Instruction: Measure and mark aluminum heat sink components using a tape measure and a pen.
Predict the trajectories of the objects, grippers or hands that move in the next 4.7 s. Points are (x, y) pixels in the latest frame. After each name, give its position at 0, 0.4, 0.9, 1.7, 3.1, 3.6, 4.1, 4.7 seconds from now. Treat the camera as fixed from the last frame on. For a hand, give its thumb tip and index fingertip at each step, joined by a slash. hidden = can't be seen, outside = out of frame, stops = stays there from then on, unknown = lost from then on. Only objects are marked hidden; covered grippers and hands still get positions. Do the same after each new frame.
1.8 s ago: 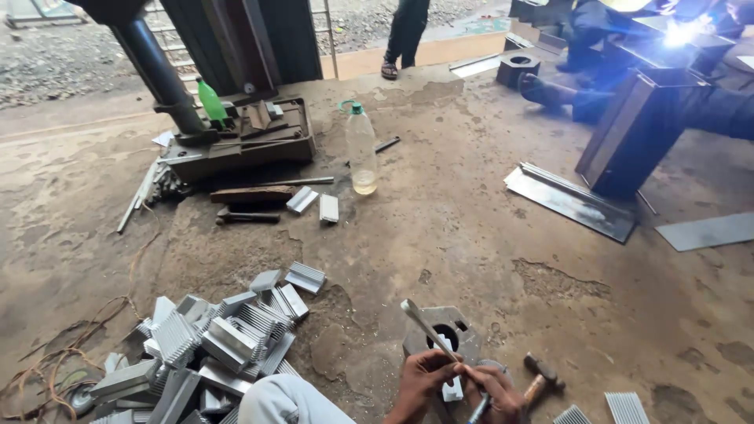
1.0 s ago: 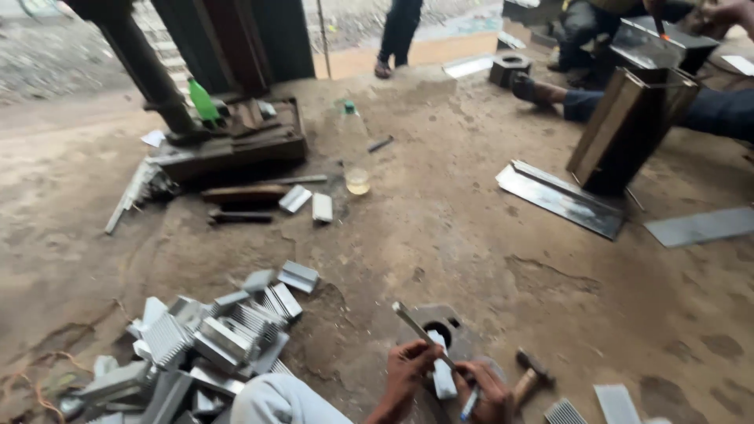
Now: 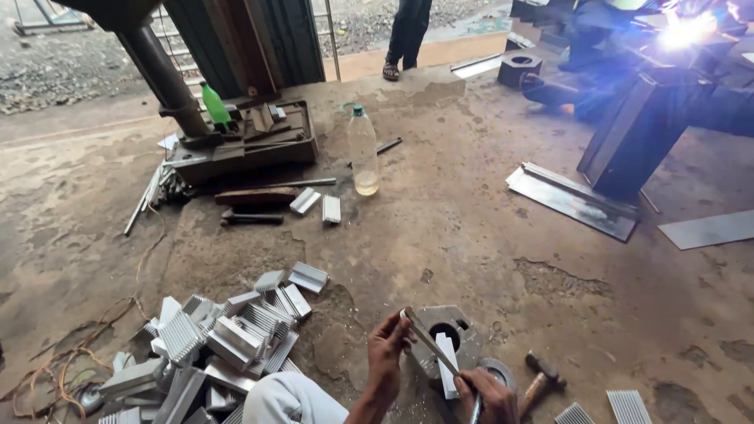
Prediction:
steel ruler: (435, 346) (433, 351) (430, 349) (399, 349) (411, 357) (411, 351) (412, 345) (371, 306)
marker pen with blue end: (477, 408) (478, 414) (480, 412) (487, 412) (489, 416) (522, 405) (549, 396) (520, 286)
left hand: (407, 322)/(410, 312) (399, 318)/(403, 311) (389, 314)/(395, 307) (379, 310)/(386, 304) (388, 321)/(392, 310) unknown
right hand: (461, 377)/(463, 373) (462, 382)/(461, 378) (461, 379)/(463, 373) (466, 380)/(471, 363) (472, 386)/(473, 373) outside (559, 398)/(544, 374) (539, 263)/(511, 266)

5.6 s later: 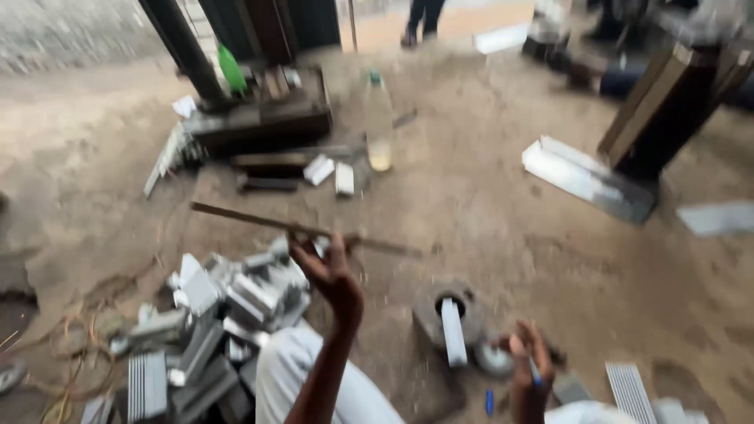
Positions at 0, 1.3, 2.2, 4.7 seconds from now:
steel ruler: (309, 231) (463, 363) hidden (444, 401)
marker pen with blue end: (531, 363) (522, 387) (500, 388) hidden
finned aluminum heat sink: (454, 332) (454, 332) (452, 359) (450, 389)
left hand: (341, 250)/(312, 237) (469, 368)/(473, 356) (437, 337)/(447, 332) (435, 371)/(460, 387)
right hand: (515, 346)/(517, 329) (504, 363)/(493, 362) (485, 365)/(488, 360) unknown

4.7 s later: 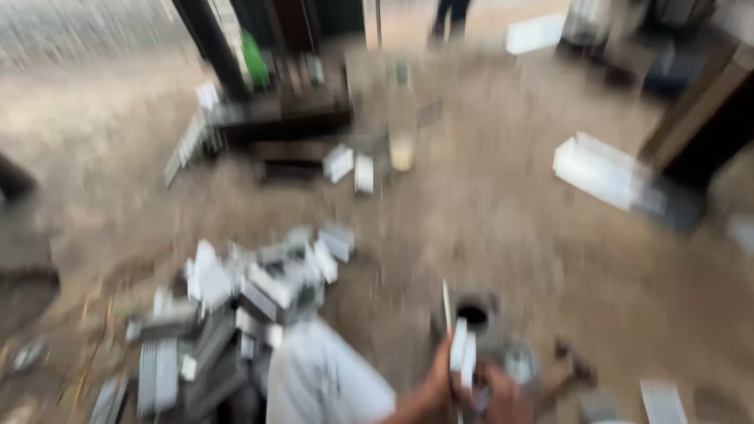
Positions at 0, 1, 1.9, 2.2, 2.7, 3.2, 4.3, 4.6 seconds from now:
steel ruler: (452, 359) (448, 344) (443, 320) (438, 318) (449, 334) (446, 346) (452, 358) (445, 345)
marker pen with blue end: hidden (513, 354) (474, 369) (459, 370) (471, 384) (543, 352) (525, 365) (521, 361)
finned aluminum heat sink: (463, 355) (462, 336) (460, 329) (454, 329) (466, 339) (459, 335) stops
left hand: (445, 330)/(469, 347) (451, 308)/(469, 334) (451, 309)/(468, 325) (448, 307)/(462, 327) (456, 314)/(471, 335) (450, 309)/(467, 333) stops

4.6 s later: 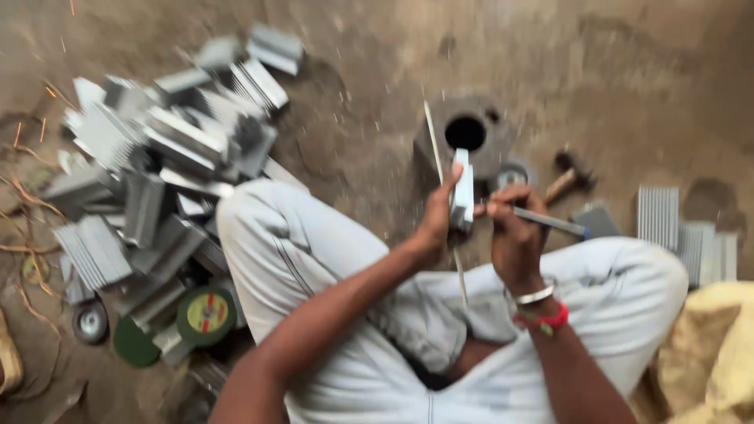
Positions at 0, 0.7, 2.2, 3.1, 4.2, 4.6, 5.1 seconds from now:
steel ruler: (445, 203) (451, 181) (454, 195) (454, 196) (455, 197) (453, 199) (447, 195)
marker pen with blue end: (540, 219) (546, 212) (547, 203) (551, 203) (549, 202) (547, 203) (523, 222)
finned aluminum heat sink: (462, 191) (471, 177) (473, 183) (473, 183) (473, 184) (472, 186) (464, 184)
left hand: (458, 166)/(471, 194) (466, 157)/(476, 192) (470, 164)/(484, 202) (469, 164)/(483, 201) (470, 165)/(484, 199) (468, 168)/(484, 205) (461, 164)/(473, 188)
right hand: (495, 206)/(502, 201) (495, 200)/(505, 200) (493, 197)/(501, 201) (495, 197)/(503, 200) (493, 192)/(501, 197) (495, 194)/(502, 197) (500, 194)/(495, 183)

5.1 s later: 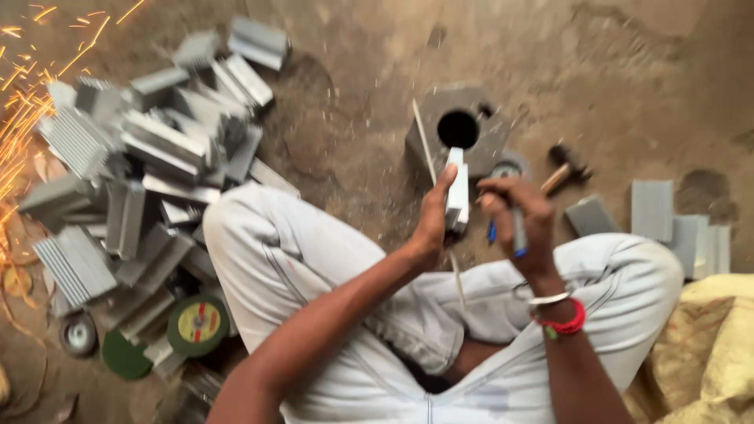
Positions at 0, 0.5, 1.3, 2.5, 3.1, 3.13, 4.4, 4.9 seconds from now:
steel ruler: (439, 203) (447, 171) (452, 196) (417, 186) (465, 172) (457, 163) (455, 153) (430, 154)
marker pen with blue end: (517, 226) (494, 232) (537, 195) (487, 204) hidden hidden (575, 192) (539, 189)
finned aluminum heat sink: (456, 191) (464, 187) (496, 171) (455, 172) (461, 175) stops
left hand: (452, 170)/(465, 195) (441, 169)/(477, 180) (460, 166)/(463, 167) (436, 167)/(423, 157) (453, 157)/(452, 156) (458, 158)/(454, 158) (482, 164)/(474, 152) (483, 172)/(482, 163)
right hand: (492, 199)/(486, 188) (466, 210)/(475, 187) (503, 182)/(501, 170) (476, 185)/(480, 159) (470, 203)/(469, 185) (469, 199)/(474, 176) (560, 164)/(549, 158) (519, 170)/(508, 163)

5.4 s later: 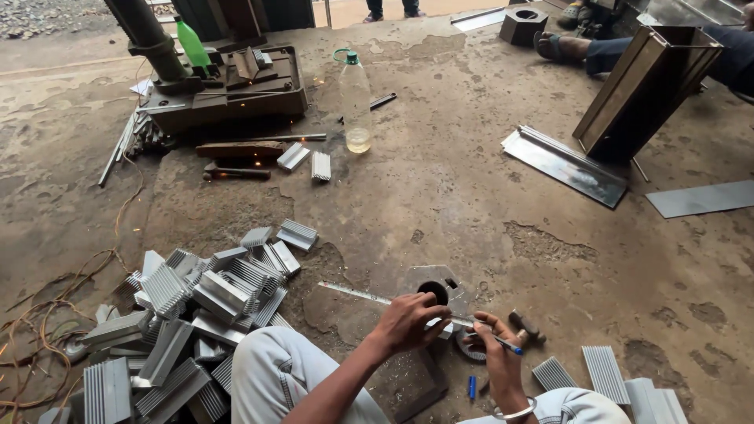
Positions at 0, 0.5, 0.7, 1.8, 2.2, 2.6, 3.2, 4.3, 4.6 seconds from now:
steel ruler: (410, 307) (408, 309) (408, 308) (405, 303) (403, 302) (392, 306) (389, 303) (377, 284) (381, 284)
marker pen with blue end: (497, 338) (497, 339) (495, 338) (526, 337) (510, 337) (505, 341) (496, 348) (487, 379) (486, 373)
left hand: (448, 322)/(446, 317) (446, 321)/(447, 312) (446, 322)/(448, 311) (442, 317)/(437, 312) (442, 318)/(437, 312) (414, 309)/(427, 298) (440, 320)/(436, 309) (347, 259)/(354, 256) (348, 261)/(354, 257)
right hand: (478, 324)/(474, 316) (481, 324)/(475, 317) (479, 323)/(473, 318) (514, 317)/(500, 316) (500, 319)/(491, 317) (487, 321)/(481, 317) (474, 326)/(470, 322) (456, 347)/(453, 344) (458, 352)/(459, 342)

